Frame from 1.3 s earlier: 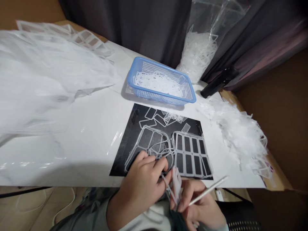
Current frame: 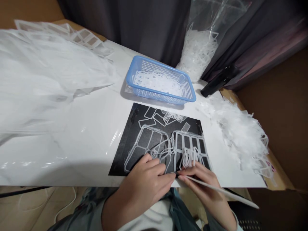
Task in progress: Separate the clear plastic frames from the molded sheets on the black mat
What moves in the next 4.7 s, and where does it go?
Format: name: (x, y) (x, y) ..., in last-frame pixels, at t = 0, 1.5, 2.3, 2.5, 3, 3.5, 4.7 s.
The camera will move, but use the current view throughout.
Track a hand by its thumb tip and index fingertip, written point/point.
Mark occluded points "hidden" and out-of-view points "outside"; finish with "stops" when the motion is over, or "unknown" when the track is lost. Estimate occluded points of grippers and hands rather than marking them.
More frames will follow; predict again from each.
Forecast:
long silver tweezers: (217, 189) (204, 200) (216, 189) (215, 190) (215, 190) (218, 199) (273, 189)
bunch of clear plastic frames: (191, 158) (189, 163) (192, 162) (191, 162) (191, 162) (192, 164) (275, 169)
left hand: (172, 178)/(172, 179) (170, 178)/(165, 186) (171, 182)/(174, 176) (172, 182)/(173, 177) (170, 183)/(173, 174) (171, 184)/(174, 174) (168, 181)/(176, 174)
right hand: (182, 177)/(179, 178) (182, 177)/(174, 169) (183, 177)/(179, 175) (180, 176)/(177, 177) (182, 175)/(179, 177) (182, 178)/(179, 178) (236, 160)/(246, 157)

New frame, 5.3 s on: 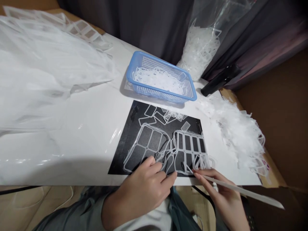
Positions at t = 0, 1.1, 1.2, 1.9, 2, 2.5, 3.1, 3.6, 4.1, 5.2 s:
long silver tweezers: (236, 189) (215, 191) (215, 190) (211, 182) (215, 180) (216, 153) (209, 160) (205, 171) (253, 132) (223, 114)
clear molded plastic grid sheet: (168, 150) (169, 151) (169, 151) (170, 151) (170, 150) (168, 150) (167, 151) (169, 151) (169, 150) (160, 152)
bunch of clear plastic frames: (201, 164) (181, 168) (181, 166) (181, 165) (184, 164) (191, 139) (190, 139) (189, 140) (221, 109) (215, 114)
left hand: (170, 183)/(176, 173) (170, 175)/(172, 175) (170, 175)/(170, 179) (172, 179)/(173, 182) (171, 176)/(175, 175) (182, 183)/(181, 157) (181, 179)/(178, 156) (180, 178)/(178, 156) (182, 180)/(182, 157) (98, 116)/(91, 109)
right hand: (199, 176)/(196, 175) (176, 192)/(176, 193) (176, 191)/(176, 192) (177, 189)/(178, 190) (184, 181)/(186, 182) (189, 149)/(188, 148) (181, 152)/(178, 151) (184, 153)/(176, 146) (223, 120)/(221, 116) (227, 105)/(220, 105)

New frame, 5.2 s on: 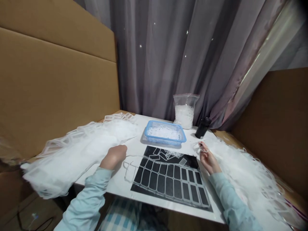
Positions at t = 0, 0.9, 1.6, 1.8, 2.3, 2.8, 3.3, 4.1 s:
long silver tweezers: (203, 148) (178, 124) (192, 121) (200, 138) (201, 149) stops
bunch of clear plastic frames: (198, 148) (168, 133) hidden hidden hidden hidden hidden hidden
loose pile of clear plastic frames: (165, 155) (165, 155) (164, 155) (167, 154) (169, 154) (173, 155) (173, 155) (173, 152)
left hand: (132, 153)/(129, 150) (155, 151)/(152, 149) (156, 152)/(153, 151) (158, 149)/(155, 148) (163, 154)/(159, 153) (171, 159)/(166, 157) (169, 158)/(165, 155) (165, 153)/(166, 151)
right hand: (201, 141)/(199, 142) (168, 125)/(168, 128) (179, 123)/(181, 127) (187, 133)/(186, 137) (190, 142)/(188, 145) stops

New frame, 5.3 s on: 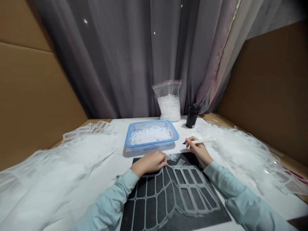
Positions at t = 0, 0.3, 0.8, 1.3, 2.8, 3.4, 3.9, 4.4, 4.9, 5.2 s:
long silver tweezers: (199, 141) (193, 145) (183, 162) (184, 172) (195, 159) (186, 161) (186, 176) (210, 146) (201, 149) (194, 156)
clear molded plastic grid sheet: (166, 190) (159, 180) (152, 183) (152, 182) (154, 181) (154, 182) (154, 182) (153, 181) (152, 178) (152, 176)
small bunch of clear plastic frames: hidden hidden hidden hidden (176, 150) (174, 158) (173, 158) (189, 143) (178, 154) (174, 157)
left hand: (167, 164)/(164, 164) (158, 155)/(157, 153) (189, 218)/(171, 182) (190, 223)/(170, 184) (192, 226)/(171, 185) (192, 226)/(172, 182) (192, 226)/(173, 183) (191, 226)/(174, 181) (188, 196)/(175, 173) (184, 189)/(174, 180)
right hand: (186, 139)/(186, 143) (179, 148)/(180, 149) (169, 169)/(169, 169) (168, 173)/(167, 176) (182, 150)/(180, 150) (173, 166)/(175, 168) (172, 169)/(173, 172) (196, 140)/(194, 140) (185, 148)/(184, 150) (180, 158)/(180, 160)

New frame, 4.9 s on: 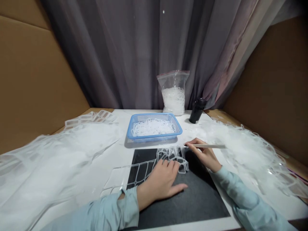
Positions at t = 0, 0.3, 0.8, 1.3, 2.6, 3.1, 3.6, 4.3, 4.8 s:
long silver tweezers: (205, 146) (197, 152) (194, 154) (194, 159) (199, 159) (198, 159) (218, 139) (199, 159) (199, 159)
small bunch of clear plastic frames: (180, 149) (177, 151) (177, 152) (177, 152) (183, 160) (182, 160) (195, 145) (183, 158) (184, 159)
left hand: (188, 190)/(176, 167) (184, 184)/(175, 174) (182, 182)/(181, 169) (182, 183)/(181, 169) (182, 183)/(181, 170) (182, 184)/(183, 178) stops
right hand: (188, 143)/(186, 145) (182, 153)/(181, 155) (180, 157)/(180, 159) (180, 158)/(180, 160) (188, 171)/(188, 172) (187, 170)/(189, 172) (199, 139)/(199, 142) (189, 172)/(190, 172) (189, 167)/(190, 170)

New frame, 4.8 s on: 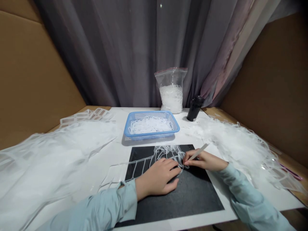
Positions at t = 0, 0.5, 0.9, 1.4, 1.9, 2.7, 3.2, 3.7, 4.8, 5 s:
long silver tweezers: (195, 155) (207, 139) (214, 136) (202, 142) (197, 148) (206, 116) (200, 134) (193, 113) (205, 112) (192, 142)
small bunch of clear plastic frames: (180, 155) (188, 140) (195, 139) hidden hidden (187, 124) (189, 135) (174, 117) hidden hidden
right hand: (185, 164)/(187, 167) (193, 138)/(193, 142) (202, 132)/(202, 136) (188, 146)/(188, 149) (185, 152)/(185, 154) (189, 117)/(189, 119) (190, 134)/(192, 136) (177, 116)/(178, 119) (186, 113)/(184, 116) (179, 146)/(179, 148)

